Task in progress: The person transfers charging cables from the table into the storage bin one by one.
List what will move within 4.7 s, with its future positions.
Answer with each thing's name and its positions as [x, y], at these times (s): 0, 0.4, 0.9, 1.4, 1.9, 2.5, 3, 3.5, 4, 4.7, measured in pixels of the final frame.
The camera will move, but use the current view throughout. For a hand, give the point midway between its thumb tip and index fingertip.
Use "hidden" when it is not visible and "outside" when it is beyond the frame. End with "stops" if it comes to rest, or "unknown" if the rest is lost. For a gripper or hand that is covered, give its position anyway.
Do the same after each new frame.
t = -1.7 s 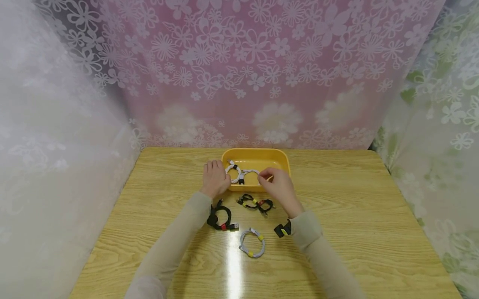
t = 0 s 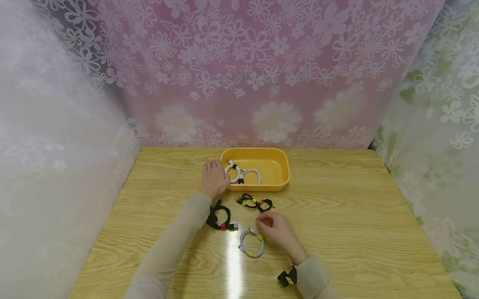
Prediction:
white coiled cable with yellow ties: [251, 243] [251, 243] [252, 243] [250, 241] [251, 240] [251, 238] [251, 236] [253, 228] [256, 218] [259, 203]
right hand: [261, 222] [260, 230] [260, 233] [260, 232] [260, 231] [261, 230] [262, 226] [265, 219] [268, 210] [271, 196]

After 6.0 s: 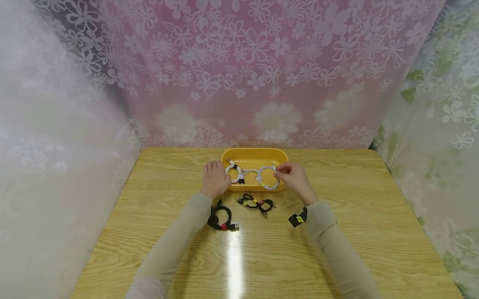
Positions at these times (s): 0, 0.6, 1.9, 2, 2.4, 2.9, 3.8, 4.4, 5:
right hand: [279, 173] [281, 168] [283, 174] [283, 175] [280, 175] [281, 176] [278, 169] [270, 172] [260, 183]

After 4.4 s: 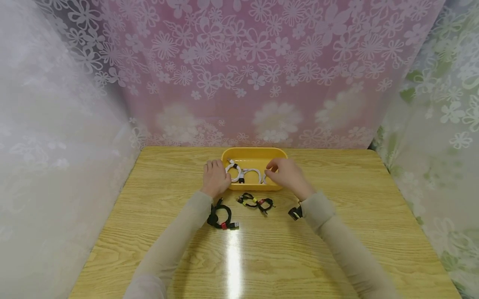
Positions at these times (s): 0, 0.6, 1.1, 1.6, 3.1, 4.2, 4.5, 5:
thick black coiled cable with red tie: [221, 216] [221, 216] [221, 216] [221, 216] [222, 216] [234, 227] [236, 227] [241, 223]
right hand: [270, 171] [260, 181] [252, 192] [242, 204] [235, 213] [247, 219] [249, 220] [254, 217]

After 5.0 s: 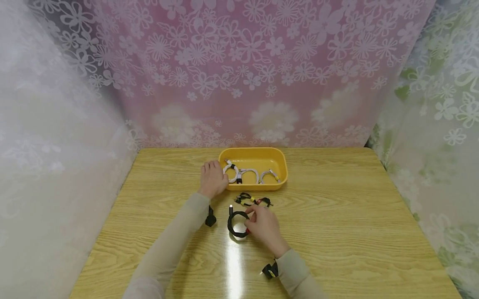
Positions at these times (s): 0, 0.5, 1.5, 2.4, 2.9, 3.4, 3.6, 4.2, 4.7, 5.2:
thick black coiled cable with red tie: [239, 223] [242, 215] [246, 193] [252, 170] [253, 164] [249, 163] [247, 164] stops
right hand: [251, 217] [255, 209] [257, 187] [263, 166] [263, 161] [259, 160] [257, 161] [253, 160] stops

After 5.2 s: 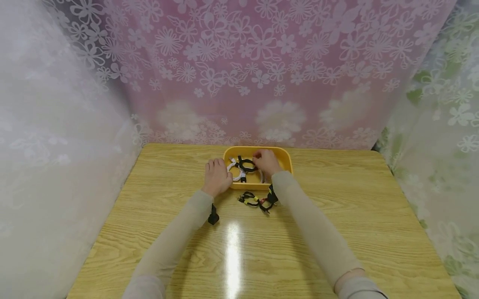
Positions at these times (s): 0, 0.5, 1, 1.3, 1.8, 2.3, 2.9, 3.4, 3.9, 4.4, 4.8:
right hand: [257, 158] [256, 153] [257, 158] [257, 163] [254, 179] [257, 195] [258, 197] [259, 200] stops

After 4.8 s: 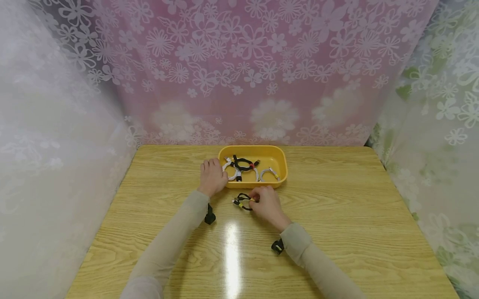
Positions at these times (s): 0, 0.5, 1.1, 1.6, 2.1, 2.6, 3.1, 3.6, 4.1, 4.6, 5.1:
black coiled cable with yellow ties: [244, 201] [245, 198] [248, 187] [253, 179] [256, 166] stops
right hand: [255, 200] [256, 196] [259, 186] [262, 177] [265, 165] [266, 161] stops

